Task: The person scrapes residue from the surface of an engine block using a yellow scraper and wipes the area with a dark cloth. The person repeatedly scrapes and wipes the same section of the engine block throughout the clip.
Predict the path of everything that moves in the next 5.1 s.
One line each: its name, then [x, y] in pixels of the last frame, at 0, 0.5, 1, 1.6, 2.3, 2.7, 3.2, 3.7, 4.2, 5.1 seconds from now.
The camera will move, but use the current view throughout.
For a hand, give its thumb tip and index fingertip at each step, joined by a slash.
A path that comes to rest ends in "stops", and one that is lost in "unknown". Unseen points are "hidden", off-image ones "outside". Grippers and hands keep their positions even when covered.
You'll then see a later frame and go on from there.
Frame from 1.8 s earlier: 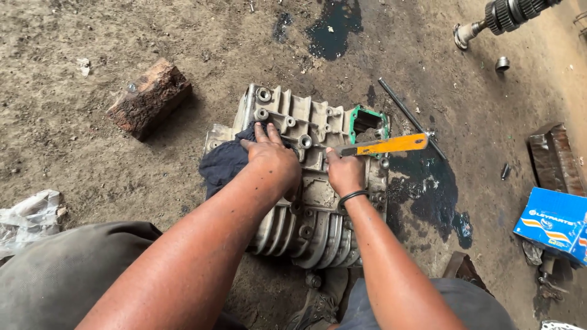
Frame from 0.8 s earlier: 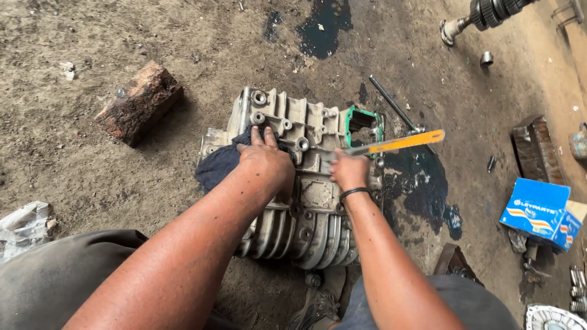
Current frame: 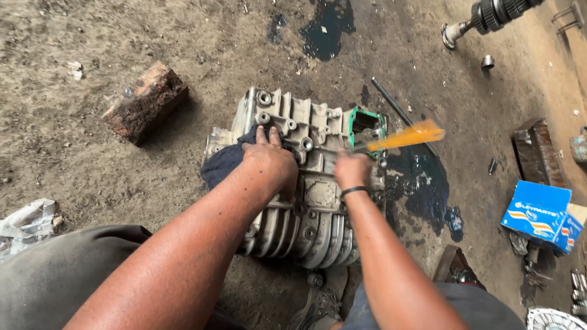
yellow hacksaw blade scraper: [390, 142] [388, 143] [394, 148] [387, 141] [389, 129] [386, 141] [367, 127] [388, 144] [416, 158] [363, 154]
left hand: [293, 204]/[283, 158] [293, 205]/[281, 155] [293, 205]/[282, 156] [292, 204]/[280, 157] [289, 203]/[280, 158] [286, 203]/[279, 158] [291, 203]/[282, 158] [293, 201]/[281, 158] [289, 193]/[274, 151] [283, 174]/[276, 124]
right hand: [337, 149]/[336, 161] [339, 147]/[336, 159] [341, 151]/[338, 159] [336, 149]/[333, 162] [324, 149]/[324, 160] [330, 162]/[332, 175] [326, 162]/[345, 174] [343, 162]/[345, 160] [364, 161]/[364, 180] [321, 161]/[323, 172]

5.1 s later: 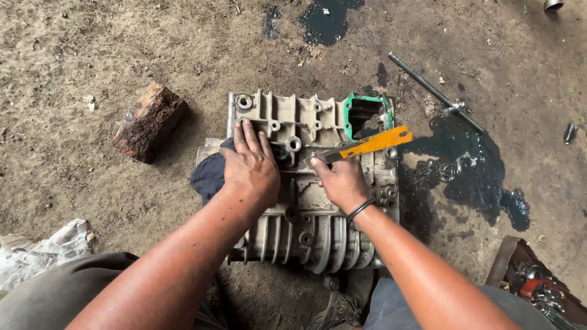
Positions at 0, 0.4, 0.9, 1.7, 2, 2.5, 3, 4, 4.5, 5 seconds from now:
yellow hacksaw blade scraper: [362, 148] [361, 149] [360, 149] [359, 146] [355, 150] [374, 154] [352, 160] [365, 153] [355, 161] [389, 164]
left hand: [269, 179]/[258, 128] [273, 176]/[259, 130] [276, 174]/[263, 129] [276, 188]/[267, 130] [276, 193]/[267, 129] [278, 194]/[269, 130] [280, 198]/[268, 131] [278, 199]/[269, 131] [278, 200]/[271, 133] [277, 195]/[272, 131]
right hand: [315, 161]/[320, 172] [309, 161]/[313, 162] [314, 157]/[318, 160] [316, 158]/[319, 170] [323, 163]/[328, 167] [326, 160]/[328, 170] [318, 162]/[321, 172] [323, 158]/[331, 172] [314, 161]/[320, 164] [330, 166]/[330, 171]

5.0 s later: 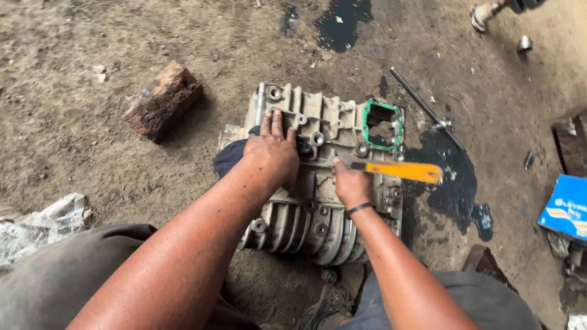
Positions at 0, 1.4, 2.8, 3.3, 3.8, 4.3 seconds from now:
yellow hacksaw blade scraper: [387, 169] [384, 162] [377, 148] [355, 157] [380, 154] [386, 155]

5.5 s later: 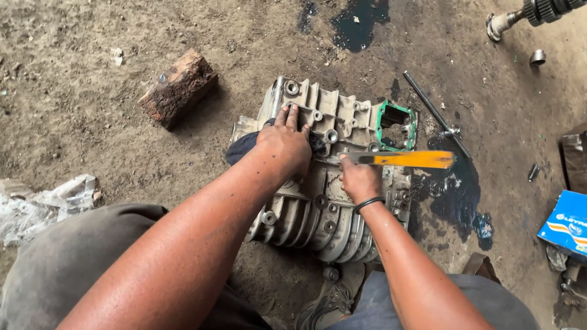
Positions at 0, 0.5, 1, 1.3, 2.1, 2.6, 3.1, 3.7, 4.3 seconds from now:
yellow hacksaw blade scraper: [399, 159] [400, 159] [390, 154] [380, 154] [408, 167] [412, 140] [403, 95] [360, 93] [362, 86]
left hand: [298, 181]/[306, 124] [300, 181]/[308, 124] [299, 181]/[307, 125] [299, 180]/[307, 125] [297, 172]/[305, 129] [302, 136]/[299, 130] [313, 130]/[294, 101] [308, 125]/[292, 100] [308, 122]/[292, 96]
right hand: [344, 159]/[343, 167] [341, 167]/[342, 161] [343, 154]/[342, 168] [336, 153]/[339, 169] [347, 167]/[347, 171] [359, 153]/[351, 161] [377, 128]/[365, 121] [355, 108]/[339, 103] [358, 94]/[344, 116]

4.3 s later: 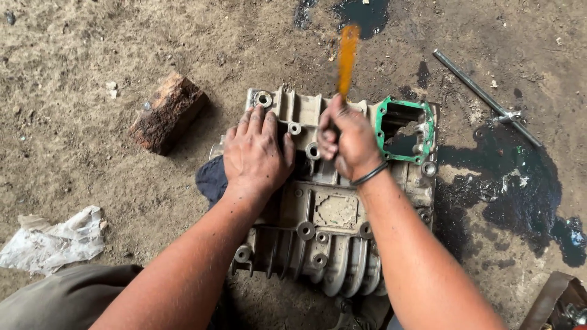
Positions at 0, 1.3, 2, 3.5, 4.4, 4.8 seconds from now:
yellow hacksaw blade scraper: [343, 87] [352, 93] [374, 119] [379, 156] [372, 184] [386, 177]
right hand: [340, 97]/[327, 124] [347, 104]/[331, 136] [331, 175]/[338, 165] [332, 173]/[348, 173] [331, 176]/[344, 180] [339, 169]/[355, 179]

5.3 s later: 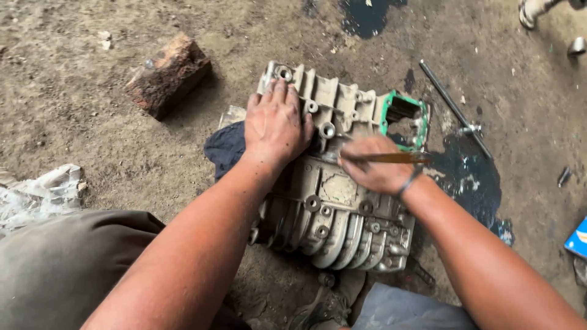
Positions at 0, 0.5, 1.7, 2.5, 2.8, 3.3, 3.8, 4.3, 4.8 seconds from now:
yellow hacksaw blade scraper: [385, 158] [389, 132] [393, 116] [359, 106] [363, 124] [351, 127] [353, 120] [359, 95] [364, 109]
left hand: [306, 116]/[287, 84] [309, 115]/[289, 86] [324, 144]/[327, 140] [325, 151]/[329, 143] [325, 148]/[335, 141] [321, 140]/[330, 135] [320, 143]/[329, 135] [310, 141]/[315, 135] [311, 141]/[320, 135]
right hand: [341, 158]/[357, 165] [344, 154]/[352, 153] [357, 161]/[359, 153] [338, 169]/[347, 159] [336, 169]/[345, 157] stops

